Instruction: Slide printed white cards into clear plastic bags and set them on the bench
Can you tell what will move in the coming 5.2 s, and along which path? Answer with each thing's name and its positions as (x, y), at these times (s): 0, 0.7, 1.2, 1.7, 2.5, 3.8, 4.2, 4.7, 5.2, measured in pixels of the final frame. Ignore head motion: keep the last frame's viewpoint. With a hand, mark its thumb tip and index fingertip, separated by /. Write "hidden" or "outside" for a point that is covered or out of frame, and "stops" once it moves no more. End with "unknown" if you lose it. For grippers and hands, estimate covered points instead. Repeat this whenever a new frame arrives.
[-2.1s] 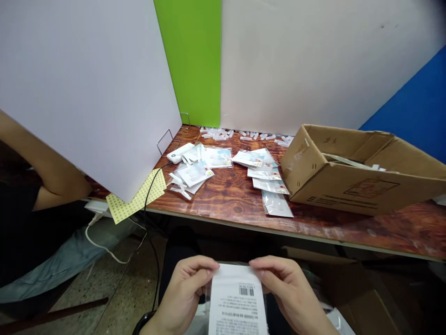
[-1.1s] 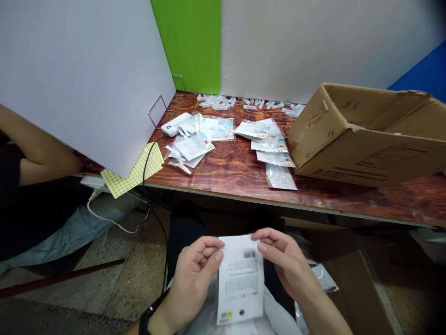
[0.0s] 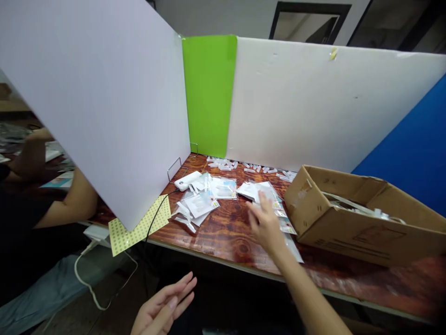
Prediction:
white card in clear bag: (201, 204) (208, 250) (211, 257) (213, 265) (228, 247) outside outside outside outside
left hand: (177, 293)/(186, 284) (196, 228)/(202, 212) (205, 230)/(209, 226) (199, 235)/(209, 227) (220, 265)/(228, 243) (247, 283)/(249, 276) outside/(232, 330) outside outside
right hand: (250, 219)/(241, 209) (222, 233)/(217, 219) (227, 243)/(220, 233) (235, 249)/(225, 239) (239, 249)/(225, 247) (284, 293)/(270, 290) outside outside outside

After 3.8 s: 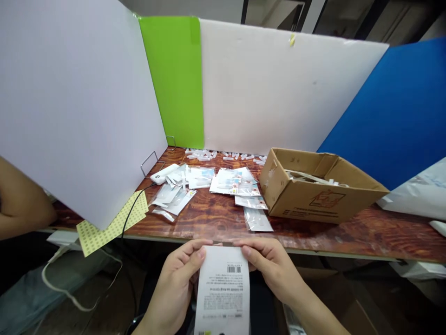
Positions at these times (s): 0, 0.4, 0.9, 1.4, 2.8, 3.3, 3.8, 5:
white card in clear bag: (224, 290) outside outside outside (237, 185) stops
white card in clear bag: (178, 200) (178, 200) (178, 200) (178, 200) (174, 197) (193, 225) (204, 228) (198, 239)
left hand: (209, 248)/(214, 243) (201, 305)/(204, 290) (193, 309)/(197, 320) (204, 318)/(209, 309) unknown
right hand: (240, 249)/(231, 250) (236, 305)/(224, 302) (236, 317)/(225, 315) (224, 307)/(227, 296) (162, 211)/(156, 206) (198, 202)/(187, 193) (220, 208)/(208, 197) unknown

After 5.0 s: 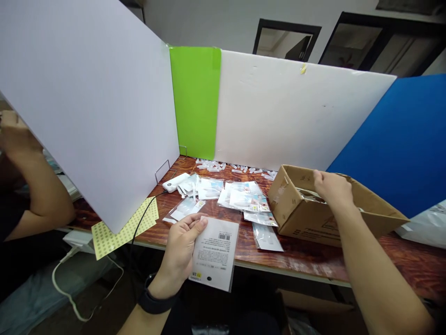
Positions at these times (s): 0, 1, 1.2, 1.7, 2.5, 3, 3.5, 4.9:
white card in clear bag: (215, 253) outside outside outside outside (249, 218) (216, 219) (216, 219)
white card in clear bag: (185, 210) (185, 210) (185, 210) (185, 210) (185, 210) (185, 210) (203, 233) (220, 248)
left hand: (210, 219)/(207, 218) (214, 309)/(214, 282) (211, 328)/(213, 320) (209, 334)/outside (209, 332)/(217, 323) (176, 233)/(185, 220) (193, 229)/(199, 222) (221, 232)/(222, 224)

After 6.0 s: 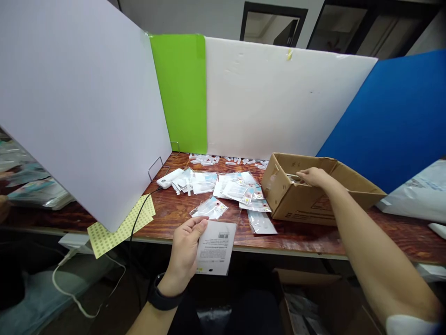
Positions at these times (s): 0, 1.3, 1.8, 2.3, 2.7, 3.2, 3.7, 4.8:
white card in clear bag: (216, 247) outside outside outside (225, 308) (221, 213) stops
white card in clear bag: (205, 182) (205, 182) (205, 182) (205, 182) (205, 182) (205, 182) (208, 171) (220, 229)
left hand: (208, 219)/(207, 218) (207, 300)/(210, 306) (214, 305)/(215, 298) (218, 306)/(220, 296) (201, 273)/(206, 261) (152, 262)/(160, 252) (145, 254)/(152, 241) (218, 198)/(221, 199)

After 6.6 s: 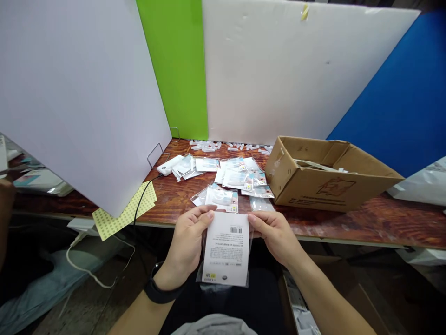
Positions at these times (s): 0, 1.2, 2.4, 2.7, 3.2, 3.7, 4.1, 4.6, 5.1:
white card in clear bag: (226, 248) outside (220, 305) (224, 286) (237, 186) (240, 197) stops
white card in clear bag: (207, 165) (207, 165) (207, 165) (207, 165) (207, 165) (212, 153) (215, 194) (222, 219) (227, 218)
white adhesive backing strip: hidden hidden hidden hidden hidden hidden hidden (226, 173) (234, 188)
left hand: (217, 212)/(217, 208) (213, 293)/(212, 288) (212, 269)/(207, 263) (195, 255)/(199, 249) (161, 247)/(168, 244) (186, 237)/(193, 230) (196, 181)/(193, 169) (215, 184)/(222, 183) (222, 195)/(225, 190)
right hand: (248, 218)/(237, 220) (245, 298)/(241, 289) (241, 273)/(236, 269) (242, 254)/(235, 248) (207, 188)/(205, 186) (214, 155)/(211, 153) (221, 183)/(220, 164) (235, 211)/(229, 190) (247, 206)/(241, 190)

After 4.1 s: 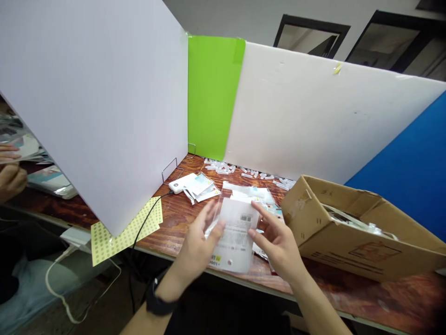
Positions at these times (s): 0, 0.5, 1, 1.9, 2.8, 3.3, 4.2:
white card in clear bag: (233, 234) (246, 277) (256, 281) (241, 292) outside outside outside
white adhesive backing strip: hidden (265, 224) (278, 252) (367, 204) hidden hidden hidden
left hand: (223, 222)/(216, 202) (252, 239)/(259, 236) (262, 256)/(263, 248) (246, 253)/(241, 247) (247, 325)/(245, 290) outside outside
right hand: (251, 230)/(250, 204) (273, 279)/(267, 247) (295, 281)/(299, 266) (377, 195)/(365, 198) (287, 333)/(271, 310) outside outside

